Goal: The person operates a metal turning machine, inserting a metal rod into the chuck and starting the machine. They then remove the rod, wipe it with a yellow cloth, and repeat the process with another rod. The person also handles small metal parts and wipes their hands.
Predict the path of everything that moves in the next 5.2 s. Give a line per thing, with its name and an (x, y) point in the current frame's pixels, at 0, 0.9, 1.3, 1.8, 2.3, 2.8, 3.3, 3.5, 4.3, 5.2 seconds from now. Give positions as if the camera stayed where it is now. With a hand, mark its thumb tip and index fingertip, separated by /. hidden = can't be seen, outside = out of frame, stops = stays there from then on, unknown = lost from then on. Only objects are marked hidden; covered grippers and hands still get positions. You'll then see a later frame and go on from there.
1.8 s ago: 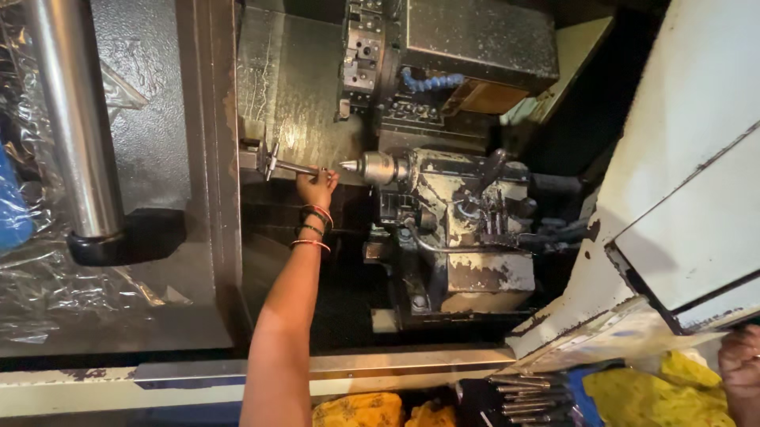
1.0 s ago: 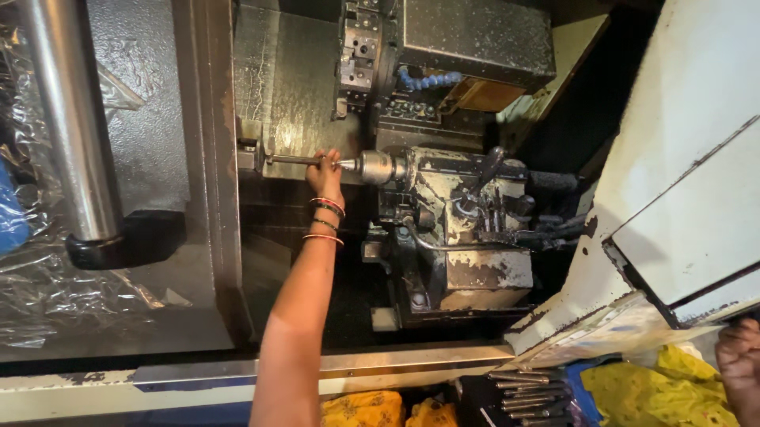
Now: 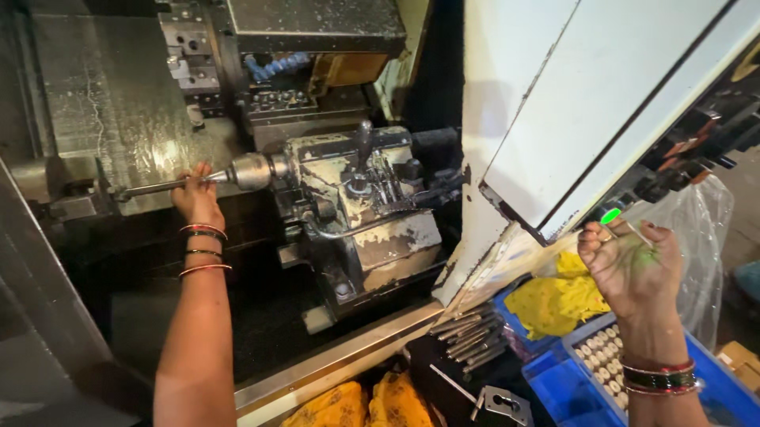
sliding machine door with blue window: (30, 308) (30, 308) (103, 238) (134, 209) (268, 227) stops
shiny machined steel rod: hidden hidden hidden hidden (463, 361) (533, 417) (501, 398) (506, 400) outside (516, 396)
large flat metal snap gauge: (505, 406) (505, 406) (505, 406) (505, 406) (505, 406) (505, 406) (496, 391) (497, 397) (471, 426) (429, 416)
right hand: (649, 224)/(610, 227) (625, 218)/(622, 222) (665, 208)/(621, 213) (474, 368)/(468, 359) (477, 381)/(472, 370) (554, 409)/(551, 397) (498, 409)/(499, 390) (499, 409)/(500, 392) outside/(476, 408) (513, 412)/(516, 394)

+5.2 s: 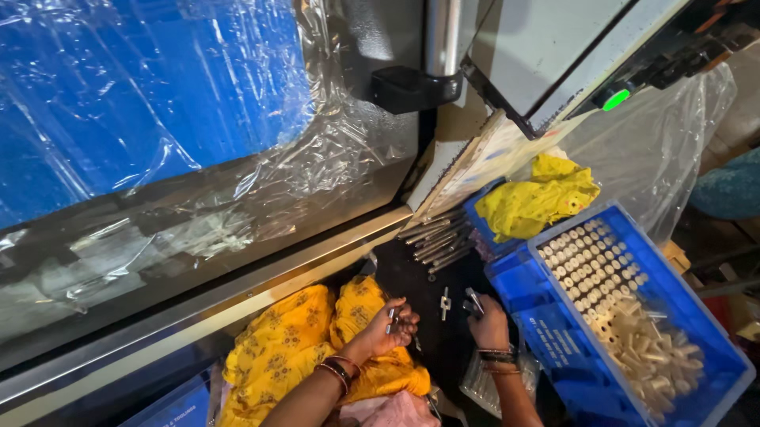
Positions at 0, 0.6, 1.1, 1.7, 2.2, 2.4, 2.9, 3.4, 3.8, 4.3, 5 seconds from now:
shiny machined steel rod: (476, 301) (488, 311) (446, 310) (429, 320) (421, 333) (485, 302) (474, 307) (455, 301) (450, 308) (422, 313) (414, 311)
large flat metal snap gauge: (393, 320) (403, 335) (406, 341) (402, 343) (403, 341) (398, 337) (398, 333) (406, 333) (407, 334) (399, 335) (399, 335)
notched metal gauge plate: (470, 307) (469, 306) (435, 321) (427, 329) (410, 335) (407, 320) (409, 316) hidden hidden hidden hidden
H-shaped metal gauge plate: hidden hidden (474, 309) (474, 309) (474, 309) (472, 311) (467, 314) (428, 303) (423, 310) (405, 316) (402, 318)
left hand: (402, 297)/(398, 316) (409, 310)/(416, 316) (419, 323)/(425, 329) (417, 321)/(424, 329) (412, 305)/(418, 320) (402, 295)/(410, 310) (402, 298)/(415, 306) (402, 299)/(414, 313) (408, 303)/(411, 310) (401, 298)/(403, 314) (399, 295)/(409, 312)
right hand: (473, 314)/(477, 299) (465, 320)/(475, 315) (426, 335)/(440, 302) (413, 337)/(425, 305) (422, 335)/(421, 325) (464, 309)/(471, 309) (460, 322)/(471, 313) (435, 309)/(446, 306) (425, 318)/(438, 316) (430, 324)/(427, 309) (428, 321)/(420, 306)

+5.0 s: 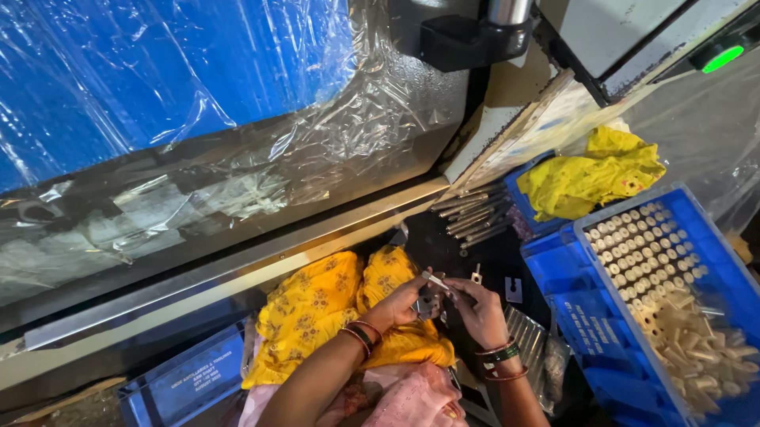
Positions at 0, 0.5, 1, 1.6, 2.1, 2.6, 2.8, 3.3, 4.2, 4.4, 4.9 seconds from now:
shiny machined steel rod: (442, 285) (442, 284) (448, 284) (460, 278) (462, 287) (516, 292) (540, 280) (528, 279) (494, 279) (511, 306) (463, 287)
H-shaped metal gauge plate: (429, 291) (430, 291) (435, 291) (449, 289) (453, 298) (434, 283) (440, 291) (427, 301) hidden hidden hidden
small square slotted gauge: (513, 289) (513, 289) (513, 289) (513, 289) (513, 289) (513, 289) (513, 289) (511, 288) (445, 293) stops
left hand: (427, 268)/(436, 285) (428, 266)/(438, 287) (437, 270)/(445, 287) (448, 278)/(451, 296) (450, 284)/(454, 301) (434, 267)/(438, 285) (427, 268)/(448, 285) (432, 280)/(434, 290) (441, 285)/(445, 294) stops
right hand: (456, 297)/(449, 281) (452, 293)/(448, 280) (454, 292)/(451, 281) (449, 297)/(454, 278) (437, 302)/(452, 291) (489, 286)/(494, 297) (518, 287)/(529, 290) (504, 294)/(525, 293) (492, 299)/(492, 283) (518, 314)/(520, 297) (451, 302)/(455, 284)

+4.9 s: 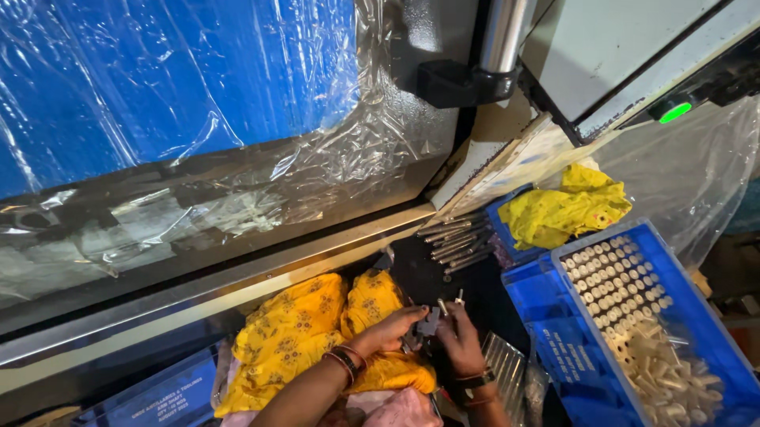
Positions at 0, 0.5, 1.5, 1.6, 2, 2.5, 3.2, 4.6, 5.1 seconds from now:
shiny machined steel rod: (446, 312) (433, 323) (437, 331) (437, 335) (492, 322) (570, 343) (668, 367) (630, 355) (605, 347)
large flat metal snap gauge: (412, 340) (410, 342) (406, 343) (405, 345) (443, 342) (474, 300) (488, 310) stops
small square slotted gauge: (429, 321) (427, 317) (423, 331) (421, 332) (453, 336) hidden hidden hidden hidden
left hand: (425, 307)/(433, 316) (422, 301)/(432, 321) (429, 315)/(431, 326) (429, 313)/(431, 324) (455, 327)/(448, 336) (500, 330)/(494, 317) (621, 352)/(635, 326) (615, 347)/(622, 318) (615, 346)/(622, 318)
right hand: (435, 327)/(439, 309) (417, 324)/(431, 318) (430, 337)/(429, 338) (427, 339)/(429, 342) (482, 331)/(487, 318) (573, 351)/(579, 343) (682, 369)/(692, 369) (654, 353)/(663, 358) (616, 349)/(617, 349)

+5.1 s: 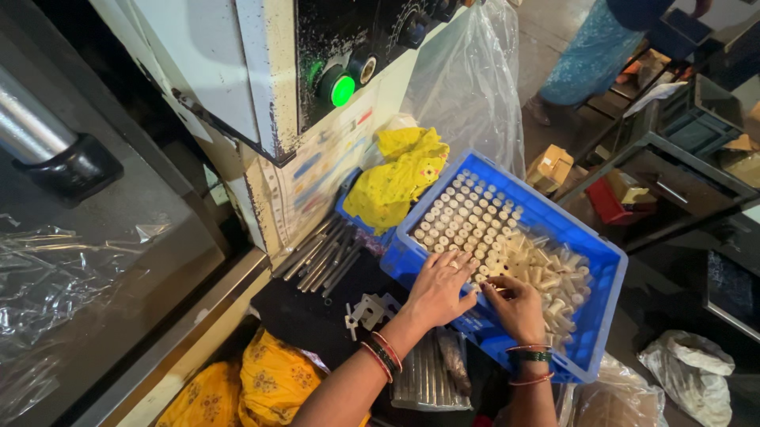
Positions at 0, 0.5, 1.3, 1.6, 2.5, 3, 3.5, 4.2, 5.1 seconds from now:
dull steel rod blank: hidden hidden hidden hidden hidden hidden (344, 274) (328, 341) (318, 366)
left hand: (475, 292)/(473, 260) (476, 293)/(474, 261) (475, 294)/(473, 262) (475, 295)/(473, 262) (329, 335)/(332, 325) (318, 348)/(317, 337) (321, 347)/(318, 337) (330, 359)/(303, 348) (327, 352)/(300, 354)
right hand: (486, 286)/(490, 283) (496, 283)/(495, 283) (495, 287)/(495, 292) (491, 288)/(496, 281) (381, 316)/(381, 309) (349, 323)/(346, 306) (340, 251)/(351, 243) (352, 334)/(346, 335) (402, 309)/(401, 320)

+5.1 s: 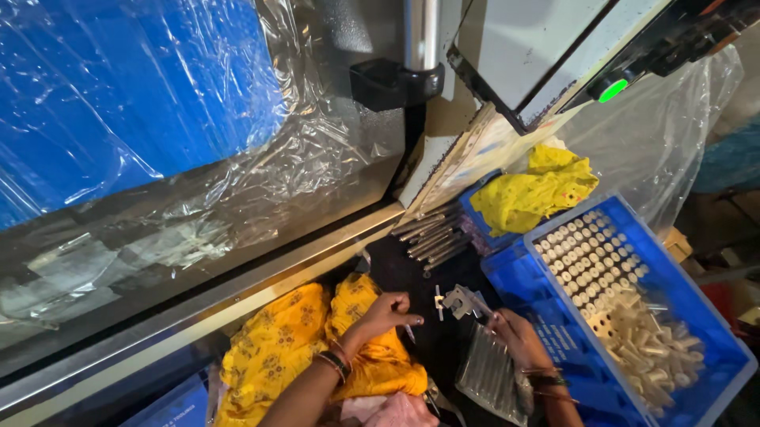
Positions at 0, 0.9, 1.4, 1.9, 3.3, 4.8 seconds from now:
dull steel rod blank: (407, 329) (410, 332) (408, 330) (410, 329) (412, 328) (450, 339)
left hand: (419, 320)/(395, 311) (422, 320)/(405, 312) (408, 290)/(415, 310) (405, 288)/(415, 307) (405, 288)/(415, 306) (443, 271)/(431, 256)
right hand: (495, 315)/(488, 324) (465, 305)/(463, 296) (467, 304)/(465, 295) (459, 292)/(457, 294) (459, 302)/(452, 302) (520, 256)/(528, 242)

